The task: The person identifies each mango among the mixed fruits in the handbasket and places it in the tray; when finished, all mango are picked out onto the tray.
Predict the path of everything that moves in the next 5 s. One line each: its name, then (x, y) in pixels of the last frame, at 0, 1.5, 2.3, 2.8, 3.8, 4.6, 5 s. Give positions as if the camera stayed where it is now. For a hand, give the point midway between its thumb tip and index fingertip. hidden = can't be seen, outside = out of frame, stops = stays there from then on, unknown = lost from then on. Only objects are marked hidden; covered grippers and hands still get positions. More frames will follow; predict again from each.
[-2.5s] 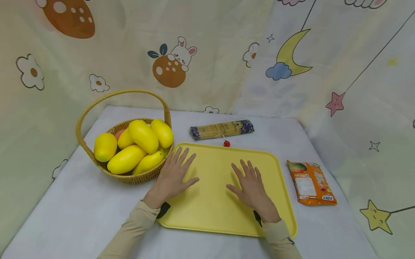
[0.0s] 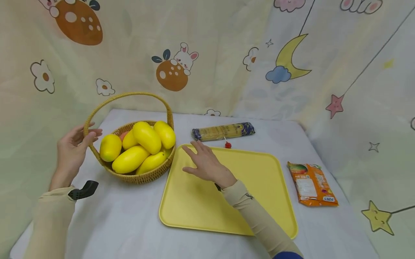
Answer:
yellow mango: (147, 137) (143, 134) (141, 134) (154, 135) (197, 147) (189, 153) (189, 154)
right hand: (184, 158) (138, 132) (137, 133) (149, 136) (193, 147) (185, 151) (184, 154)

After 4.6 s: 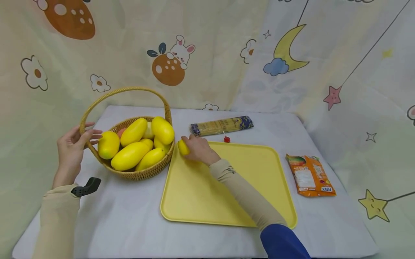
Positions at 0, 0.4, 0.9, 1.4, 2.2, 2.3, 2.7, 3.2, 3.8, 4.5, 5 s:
yellow mango: (163, 130) (163, 130) (163, 130) (163, 130) (160, 128) (159, 128) (157, 129) (158, 128) (172, 128) (202, 134) (210, 143)
right hand: (184, 147) (183, 150) (183, 148) (172, 133) (157, 129) (156, 129) (154, 130) (157, 128) (171, 127) (201, 133) (210, 141)

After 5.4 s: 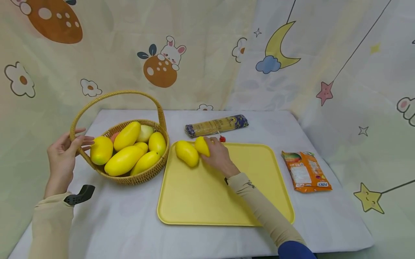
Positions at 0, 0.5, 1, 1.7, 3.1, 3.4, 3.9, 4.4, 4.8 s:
yellow mango: (145, 163) (145, 163) (145, 163) (145, 163) (143, 164) (144, 163) (146, 158) (155, 148) (176, 142)
right hand: (204, 146) (202, 149) (199, 145) (164, 147) (143, 162) (143, 162) (145, 156) (156, 146) (178, 139)

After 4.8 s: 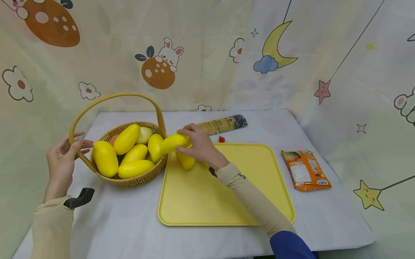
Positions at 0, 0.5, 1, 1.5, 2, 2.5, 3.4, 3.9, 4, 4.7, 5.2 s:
yellow mango: (175, 143) (210, 140) (221, 140) (219, 148) (218, 149) (215, 148) (220, 152) stops
right hand: (177, 140) (214, 137) (225, 139) (222, 148) (220, 149) (210, 142) (144, 160) (135, 165) (134, 166) (133, 169) (131, 169)

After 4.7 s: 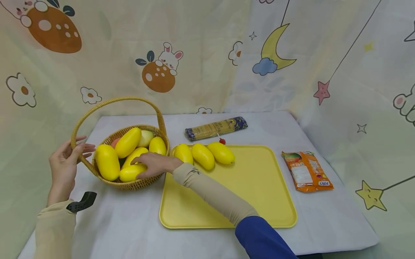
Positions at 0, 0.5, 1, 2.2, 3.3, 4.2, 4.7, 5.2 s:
yellow mango: (134, 172) (134, 172) (133, 166) (215, 138) (232, 142) (233, 152) stops
right hand: (134, 171) (132, 171) (131, 165) (214, 136) (234, 141) (230, 141) (210, 139) (174, 145)

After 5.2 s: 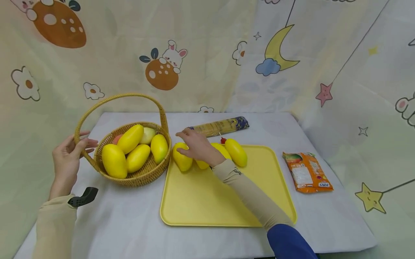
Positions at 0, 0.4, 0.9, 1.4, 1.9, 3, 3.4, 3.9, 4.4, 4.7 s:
yellow mango: (130, 139) (130, 139) (130, 139) (131, 140) (130, 142) (134, 141) (142, 141) (152, 139) (181, 137) (201, 139)
right hand: (177, 143) (154, 144) (139, 139) (130, 140) (127, 142) (134, 140) (144, 142) (155, 140) (183, 138) (202, 140)

